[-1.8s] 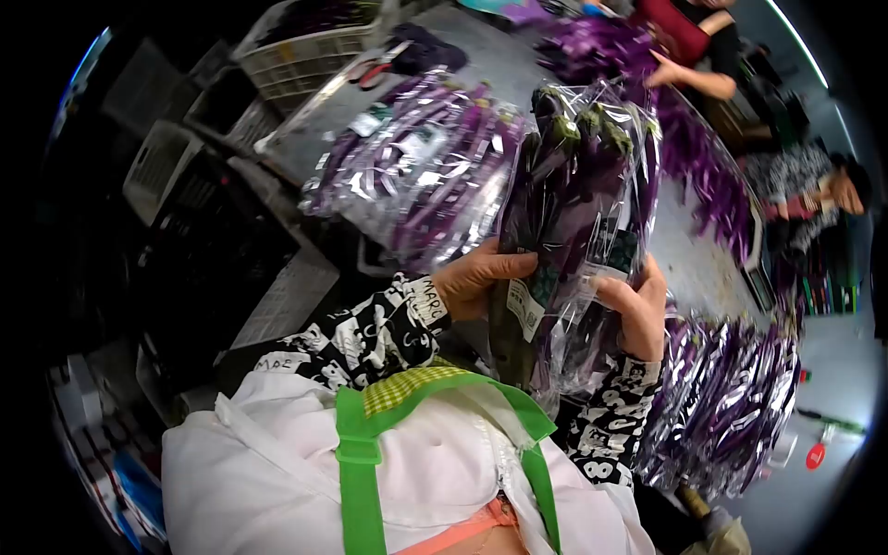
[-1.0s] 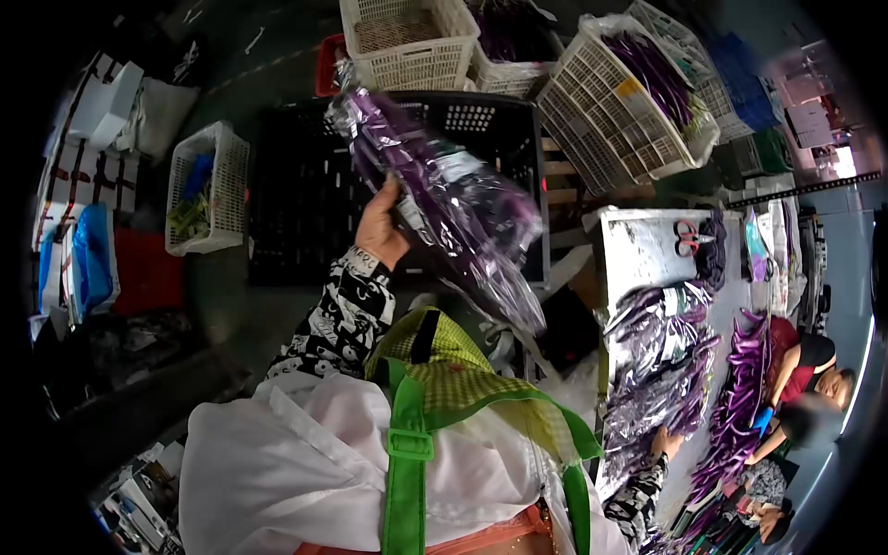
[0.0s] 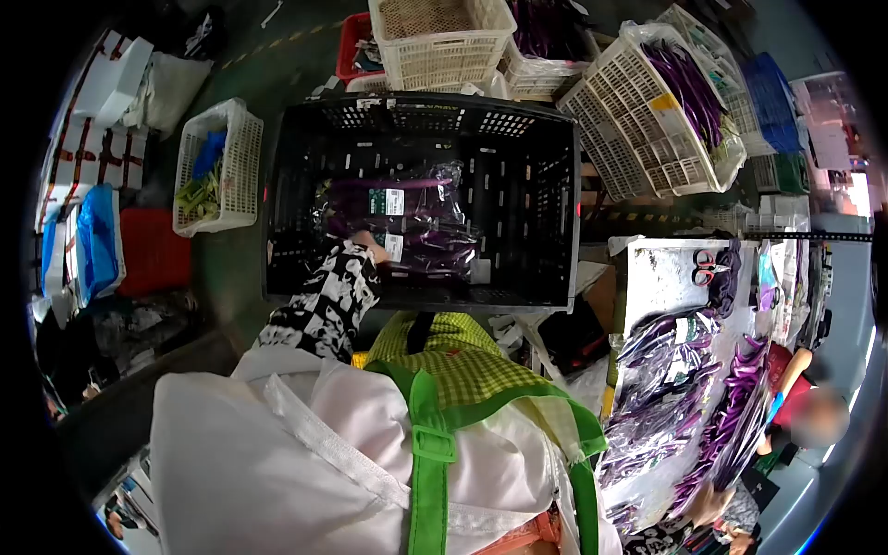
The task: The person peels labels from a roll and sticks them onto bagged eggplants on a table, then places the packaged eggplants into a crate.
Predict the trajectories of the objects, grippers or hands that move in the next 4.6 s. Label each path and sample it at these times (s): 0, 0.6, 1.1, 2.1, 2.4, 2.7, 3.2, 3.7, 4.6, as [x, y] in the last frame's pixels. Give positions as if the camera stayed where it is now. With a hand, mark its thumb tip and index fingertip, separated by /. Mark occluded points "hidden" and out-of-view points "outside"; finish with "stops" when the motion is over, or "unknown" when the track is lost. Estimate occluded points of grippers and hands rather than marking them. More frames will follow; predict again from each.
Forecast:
bag of purple eggplants: [402, 244] [398, 225] [407, 239] hidden hidden hidden hidden hidden hidden
bag of purple eggplants: [391, 203] [421, 158] [424, 178] [657, 394] [657, 394] hidden hidden hidden hidden
bag of purple eggplants: hidden hidden [685, 402] [678, 430] [683, 439] [669, 425] [671, 428] [703, 454] [528, 249]
bag of purple eggplants: [676, 442] [676, 442] [676, 442] [676, 442] [676, 442] [676, 442] [676, 442] [676, 448] [655, 451]
bag of purple eggplants: [650, 459] [650, 459] [650, 459] [650, 459] [650, 459] [650, 459] [641, 448] [682, 475] [661, 464]
left hand: [381, 254]/[365, 247] [401, 192]/[400, 180] [403, 207]/[407, 173] [677, 412]/[684, 399] [654, 404]/[663, 392] [678, 409]/[675, 380] [683, 419]/[675, 410] [711, 442]/[697, 444] [505, 212]/[514, 219]
right hand: [712, 482]/[735, 480] [452, 190]/[452, 160] [702, 359]/[722, 367] [657, 432]/[666, 426] [691, 443]/[705, 456] [640, 426]/[654, 424] [638, 452]/[635, 460] [684, 475]/[682, 469] [673, 447]/[672, 446]

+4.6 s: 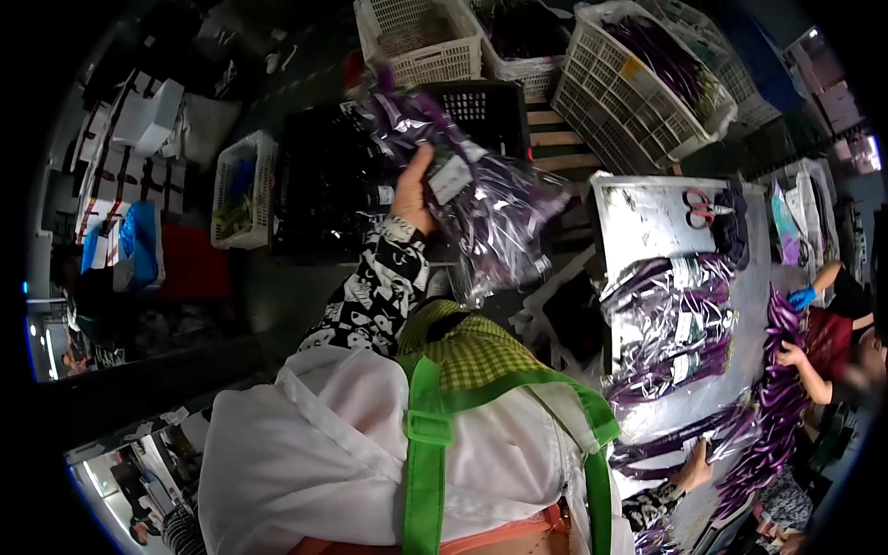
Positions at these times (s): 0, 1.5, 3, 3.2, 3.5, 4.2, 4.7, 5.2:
bag of purple eggplants: [458, 180] [406, 177] hidden hidden hidden [350, 204] hidden hidden
bag of purple eggplants: [680, 437] [382, 167] [382, 167] [382, 167] [382, 167] [382, 167] hidden hidden
bag of purple eggplants: [687, 451] [384, 141] [384, 141] [384, 141] [384, 141] [384, 141] hidden hidden
bag of purple eggplants: [673, 280] [673, 280] [691, 281] [684, 281] [687, 335] [480, 180] hidden hidden
bag of purple eggplants: [677, 326] [677, 326] [677, 326] [677, 326] [684, 366] [553, 183] hidden hidden
bag of purple eggplants: [677, 368] [677, 368] [673, 374] [682, 398] [669, 403] [613, 165] hidden hidden
left hand: [424, 147]/[440, 156] [440, 195]/[445, 188] [706, 282]/[704, 286] [702, 279]/[699, 284] [692, 325]/[697, 326] [494, 191]/[495, 179] [372, 220]/[380, 227] [456, 202]/[467, 209]
right hand: [699, 429]/[700, 430] [673, 304]/[703, 311] [678, 368]/[676, 373] [689, 393]/[689, 389] [683, 394]/[690, 385] [620, 221]/[603, 204] [362, 152]/[368, 129] [560, 361]/[568, 359]

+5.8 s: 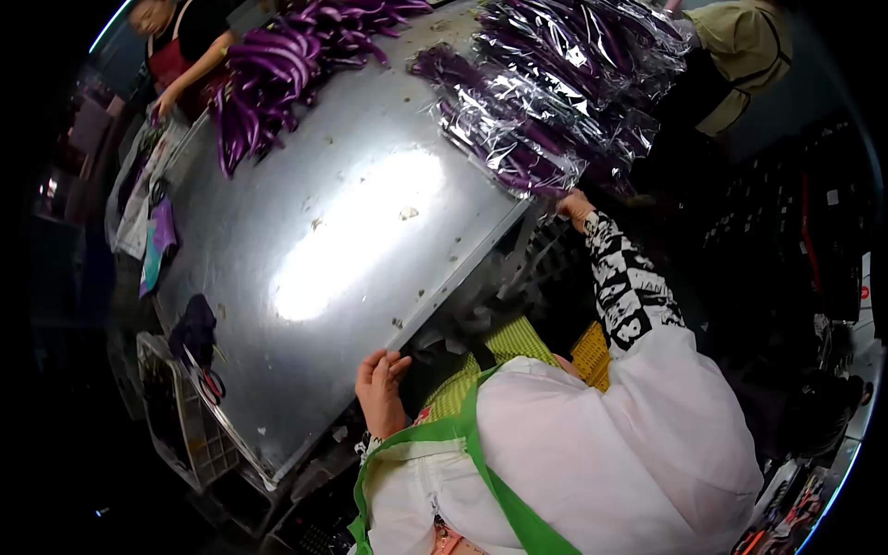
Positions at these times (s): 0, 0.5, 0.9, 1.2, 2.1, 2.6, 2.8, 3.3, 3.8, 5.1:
strip of green and white labels: [548, 229] [554, 266] [571, 294] [513, 315] [446, 307] [433, 293] [437, 291] [459, 345] [446, 331] [400, 283]
bag of purple eggplants: [479, 100] [479, 100] [479, 100] [479, 100] [394, 193] [354, 227] [354, 227] [354, 227] [362, 218] [315, 283]
left hand: [380, 360]/[383, 352] [500, 273]/[496, 239] [536, 248]/[536, 228] [528, 311]/[539, 297] [448, 303]/[452, 293] [428, 271]/[427, 263] [430, 271]/[429, 268] [450, 352]/[445, 346] [453, 331]/[441, 329] [382, 251]/[364, 237]
right hand: [556, 207]/[553, 191] [592, 298]/[591, 295] [619, 350]/[619, 332] [574, 224]/[598, 189] [439, 226]/[452, 199] [429, 266]/[422, 245] [427, 266]/[422, 257] [392, 201]/[395, 191] [410, 235]/[414, 186] [404, 256]/[396, 219]

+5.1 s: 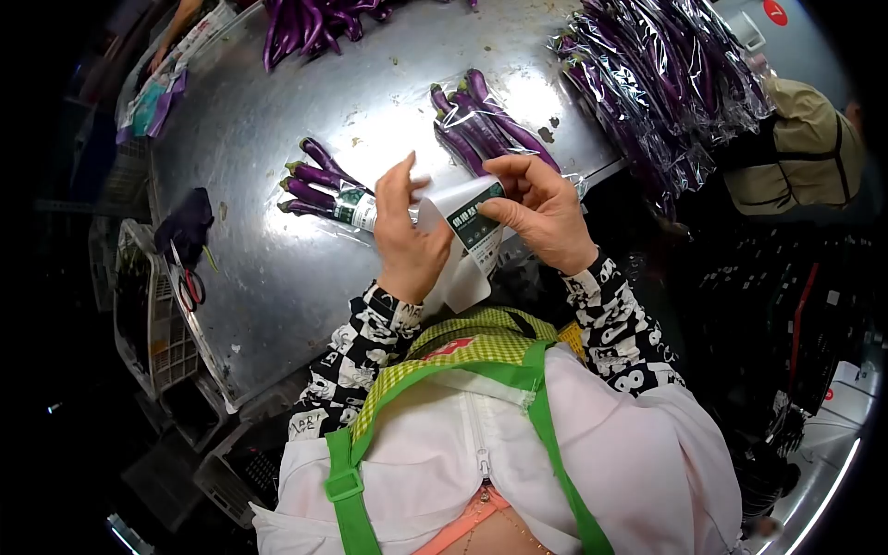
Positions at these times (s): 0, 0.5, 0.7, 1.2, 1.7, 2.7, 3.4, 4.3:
strip of green and white labels: [469, 236] [486, 251] [491, 260] [501, 287] [424, 280] [577, 217] [498, 221] [476, 256]
bag of purple eggplants: [493, 136] [493, 136] [493, 136] [489, 146] [399, 166] [278, 274] stops
bag of purple eggplants: hidden hidden hidden hidden hidden [685, 47] [468, 142] [422, 148]
left hand: [459, 197]/[442, 175] [495, 220]/[487, 209] [478, 244]/[474, 240] [490, 286]/[489, 278] [412, 287]/[406, 284] [587, 207]/[582, 202] [495, 209]/[495, 205] [467, 240]/[458, 241]
right hand: [485, 210]/[484, 169] [502, 219]/[499, 208] [519, 178]/[519, 177] [501, 145]/[528, 130] [416, 171]/[421, 168] [703, 61]/[707, 48] [528, 185]/[517, 173] [473, 181]/[471, 176]

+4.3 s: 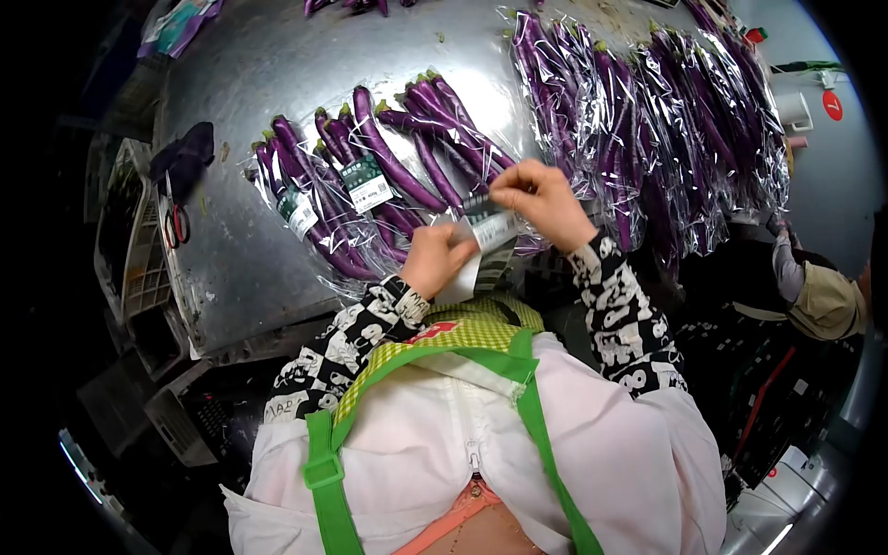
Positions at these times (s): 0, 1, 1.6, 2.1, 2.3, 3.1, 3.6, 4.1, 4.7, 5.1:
strip of green and white labels: [475, 266] [459, 260] [482, 262] [456, 252] [451, 248] [447, 303] [492, 295] [505, 316] [462, 262] [455, 254]
bag of purple eggplants: [451, 146] [333, 190] [324, 192] stops
bag of purple eggplants: [617, 146] [617, 146] [576, 163] [378, 160] stops
bag of purple eggplants: [579, 104] [579, 104] [579, 104] [579, 104] [579, 104] [579, 104] [599, 86] [588, 108] [456, 141] [455, 137]
left hand: [470, 248]/[460, 245] [470, 239]/[461, 237] [492, 246]/[487, 251] [447, 224]/[445, 228] [448, 216]/[444, 214] [426, 290]/[423, 284] [513, 281]/[515, 265] [520, 296]/[529, 281] [470, 236]/[466, 234] [443, 209]/[442, 199]
right hand: [494, 196]/[493, 189] [371, 179]/[392, 138] [601, 124]/[609, 144] [486, 189]/[486, 167] [466, 227]/[462, 195] [445, 130]/[450, 124] [540, 97]/[592, 85] [602, 100]/[621, 106] [492, 176]/[508, 157] [473, 236]/[470, 200]

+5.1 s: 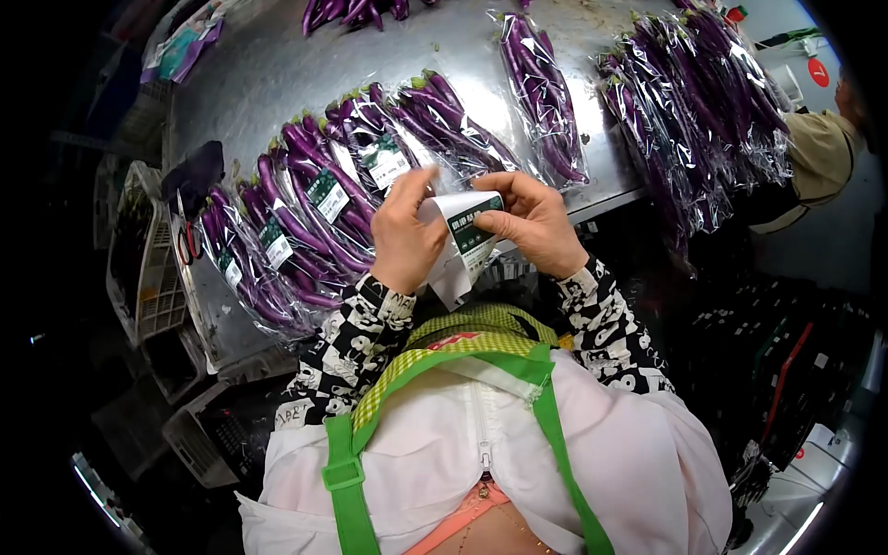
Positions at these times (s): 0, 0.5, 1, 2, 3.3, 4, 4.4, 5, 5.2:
strip of green and white labels: [466, 239] [477, 241] [487, 283] [541, 200] [606, 227] [584, 265] [624, 285] [606, 246] [617, 260]
bag of purple eggplants: [544, 100] [544, 100] [544, 100] [544, 100] [544, 100] [544, 100] [584, 123] [529, 149] [529, 149]
left hand: [451, 198]/[449, 189] [478, 207]/[471, 204] [475, 275]/[460, 272] [553, 156]/[555, 150] [599, 199]/[606, 193] [575, 267]/[573, 258] [625, 284]/[618, 276] [611, 232]/[604, 229] [623, 246]/[628, 236]
right hand: [481, 218]/[475, 186] [493, 203]/[488, 193] [444, 122]/[457, 96] [586, 195]/[575, 151] [624, 207]/[616, 192] [570, 121]/[576, 116] [566, 128]/[571, 132] [661, 191]/[674, 182] [655, 188]/[657, 180]

